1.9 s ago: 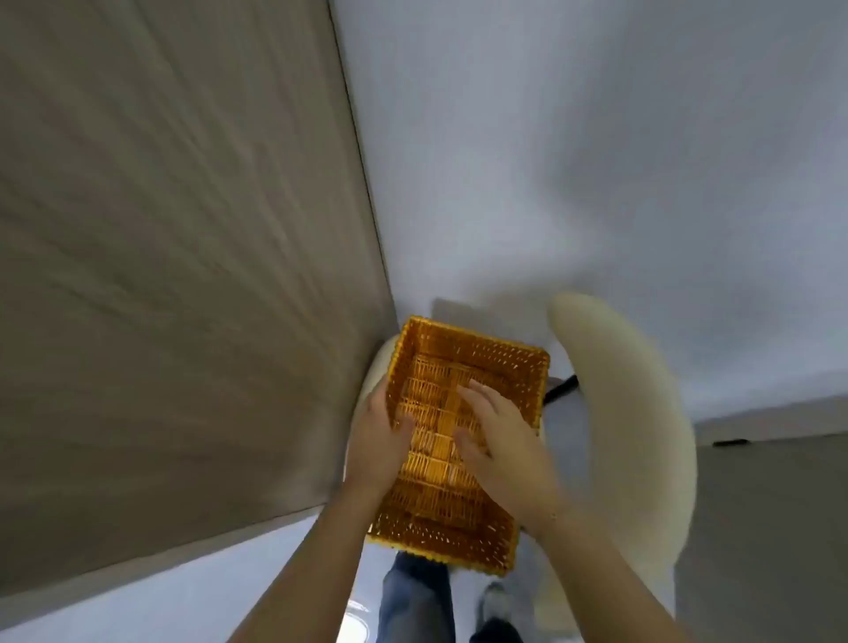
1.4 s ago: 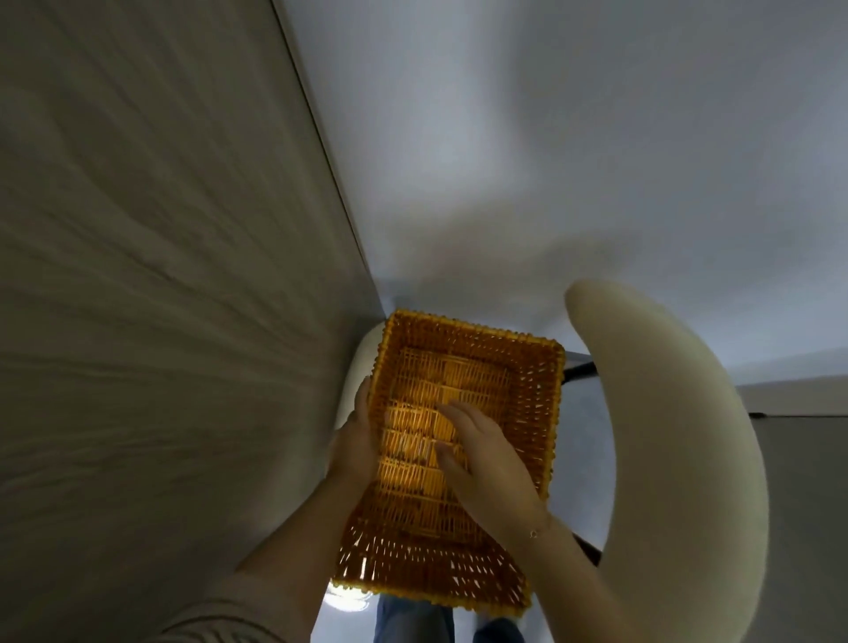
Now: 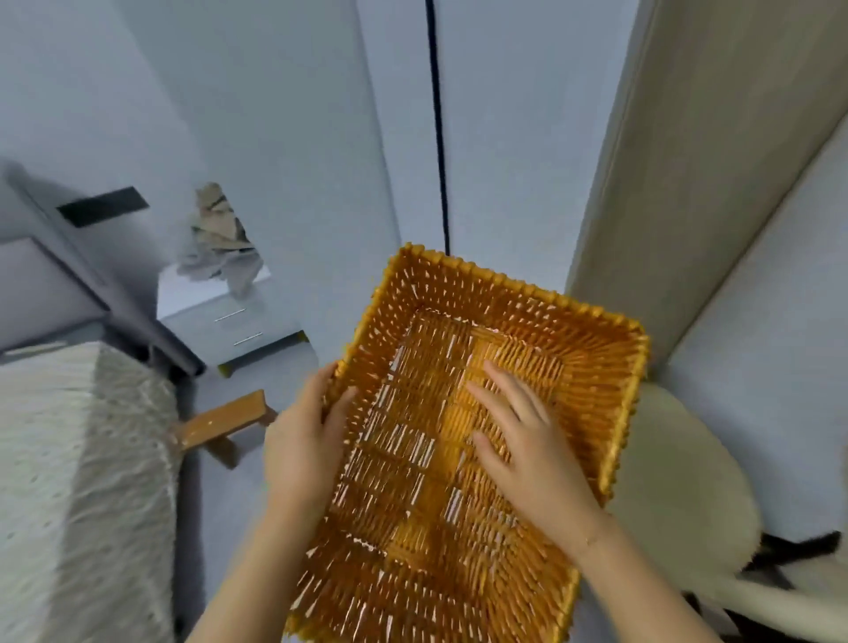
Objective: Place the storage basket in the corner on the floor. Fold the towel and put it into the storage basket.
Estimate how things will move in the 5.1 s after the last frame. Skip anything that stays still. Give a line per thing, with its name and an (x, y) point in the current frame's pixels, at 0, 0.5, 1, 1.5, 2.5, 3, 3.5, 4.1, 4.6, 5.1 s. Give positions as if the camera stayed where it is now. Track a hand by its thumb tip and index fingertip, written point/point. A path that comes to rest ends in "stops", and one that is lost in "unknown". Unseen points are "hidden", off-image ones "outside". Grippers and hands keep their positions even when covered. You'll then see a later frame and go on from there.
orange wicker basket: (457, 451) (145, 404) (248, 329) (293, 290) (364, 376) (368, 369) (364, 353) stops
left hand: (350, 391)/(338, 363) (63, 384)/(49, 373) (191, 324)/(190, 316) (241, 302)/(230, 299) (323, 377)/(326, 377) (325, 369)/(326, 370) (280, 334)/(283, 333) (132, 241)/(135, 228) (38, 247)/(37, 232) (46, 234)/(44, 220)
right hand: (471, 430)/(465, 378) (274, 393)/(270, 388) (326, 340)/(320, 344) (335, 322)/(325, 319) (372, 409)/(377, 408) (369, 395)/(381, 395) (305, 351)/(310, 343) (164, 235)/(153, 219) (69, 232)/(56, 220) (68, 217)/(70, 211)

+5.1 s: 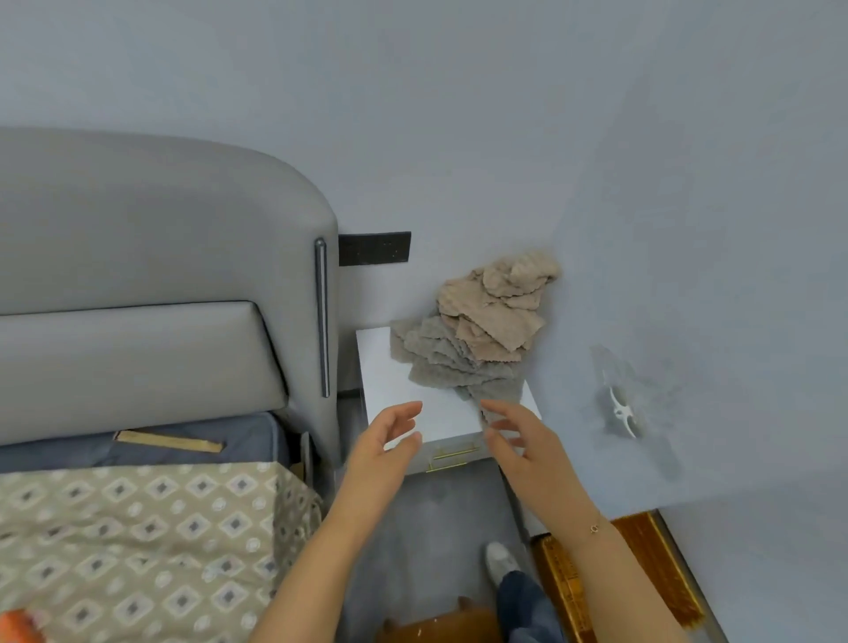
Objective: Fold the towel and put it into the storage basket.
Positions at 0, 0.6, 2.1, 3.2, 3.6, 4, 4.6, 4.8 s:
beige textured towel: hidden (490, 279) (420, 380) (421, 406) (420, 400) (421, 412) (414, 426) (407, 419)
left hand: (416, 436)/(425, 406) (477, 329)/(480, 310) (412, 399)/(399, 375) (412, 435)/(405, 434) (413, 429)/(413, 430) (407, 441)/(397, 445) (376, 426)/(374, 434) (363, 410)/(366, 418)
right hand: (489, 427)/(481, 399) (520, 305)/(514, 288) (421, 361)/(425, 358) (446, 413)/(432, 407) (432, 408)/(408, 405) (440, 416)/(437, 415) (449, 403)/(449, 405) (433, 388)/(430, 388)

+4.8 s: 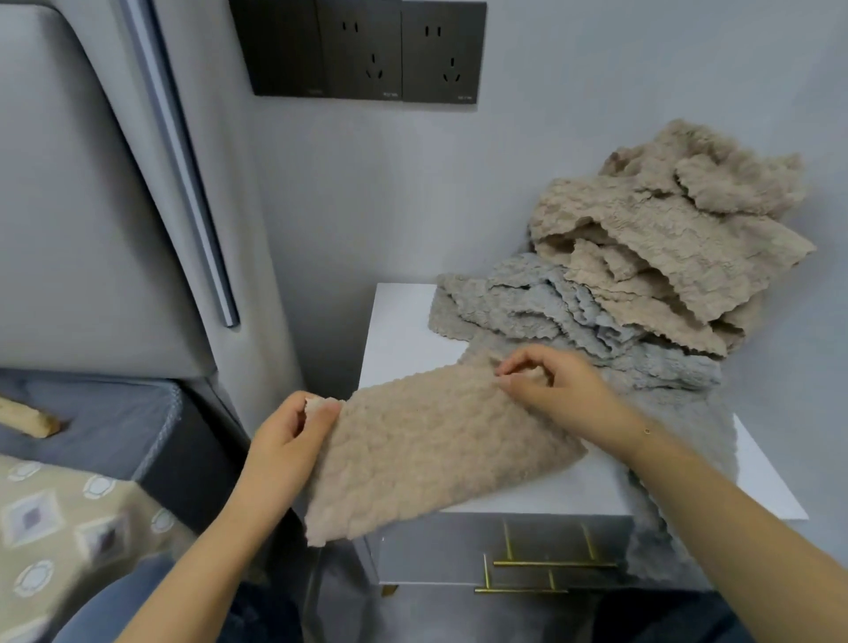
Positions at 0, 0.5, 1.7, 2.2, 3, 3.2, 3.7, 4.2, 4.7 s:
beige textured towel: (435, 444) (428, 442) (481, 456) (487, 455) (463, 449) (435, 416) (408, 409) (382, 405) (398, 407)
left hand: (332, 398)/(338, 421) (325, 394)/(334, 414) (390, 396)/(389, 398) (389, 388)/(387, 392) (368, 445)/(373, 426) (359, 457)/(353, 462) (350, 444)/(336, 470) (343, 459)/(330, 439) (384, 483)/(361, 425)
right hand: (505, 380)/(499, 380) (500, 391)/(501, 387) (567, 397)/(569, 388) (583, 394)/(593, 399) (528, 342)/(535, 329) (464, 288)/(472, 272) (378, 316)/(370, 297) (389, 412)/(400, 366) (425, 435)/(411, 389)

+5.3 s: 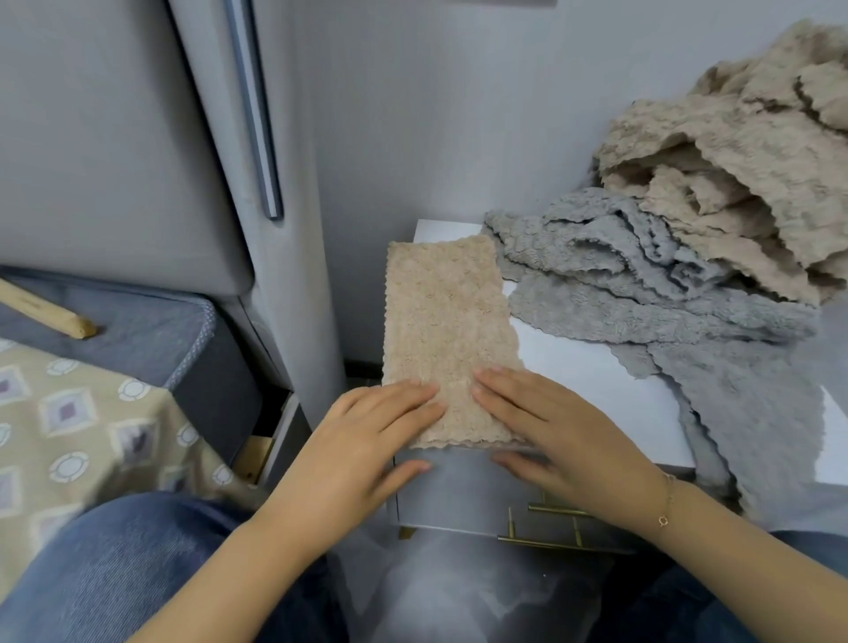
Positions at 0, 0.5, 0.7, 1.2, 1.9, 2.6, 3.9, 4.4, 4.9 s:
beige textured towel: (448, 338) (455, 332) (454, 325) (448, 322) (450, 324) (457, 355) (449, 342) (458, 373) (453, 364)
left hand: (434, 460)/(445, 404) (433, 410)/(435, 402) (436, 381)/(431, 384) (419, 360)/(408, 360) (426, 427)/(420, 365) (428, 426)/(415, 418) (419, 406)/(420, 362) (434, 436)/(435, 403) (423, 383)/(412, 406)
right hand: (487, 448)/(473, 384) (501, 421)/(483, 401) (490, 381)/(494, 392) (495, 372)/(495, 351) (497, 414)/(494, 367) (517, 422)/(523, 414) (498, 415)/(483, 362) (521, 423)/(504, 388) (508, 362)/(549, 393)

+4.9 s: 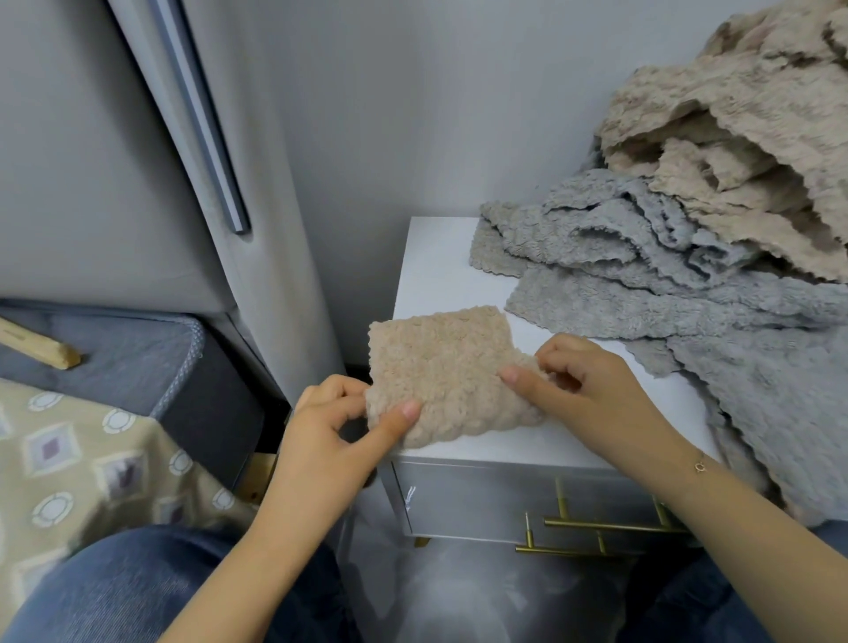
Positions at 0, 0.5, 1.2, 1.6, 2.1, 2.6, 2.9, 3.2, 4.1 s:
beige textured towel: (450, 377) (444, 374) (449, 382) (449, 384) (441, 363) (506, 347) (589, 372) (802, 412) hidden
left hand: (417, 401)/(408, 424) (403, 383)/(377, 383) (422, 435)/(410, 380) (410, 369)/(391, 400) (420, 330)/(399, 352) (494, 322)/(466, 300) (603, 323)/(530, 312) (822, 333)/(742, 286) unknown
right hand: (510, 373)/(559, 402) (492, 354)/(514, 348) (479, 421)/(471, 364) (483, 363)/(501, 388) (483, 319)/(513, 355) (554, 307)/(513, 284) (615, 363)/(579, 326) outside/(790, 375) unknown

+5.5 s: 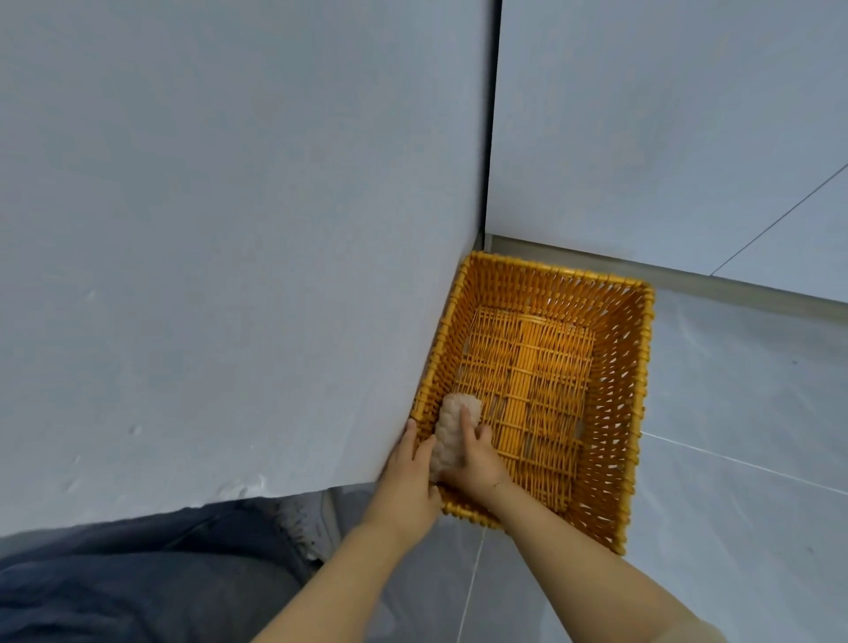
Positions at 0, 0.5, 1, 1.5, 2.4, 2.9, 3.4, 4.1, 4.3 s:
beige textured towel: (453, 431) (458, 440) (451, 455) (451, 455) hidden hidden hidden hidden hidden
left hand: (436, 473)/(433, 417) (436, 474)/(438, 439) (402, 581)/(427, 543) unknown
right hand: (435, 463)/(466, 405) (459, 447)/(481, 417) (464, 469)/(449, 466) outside unknown

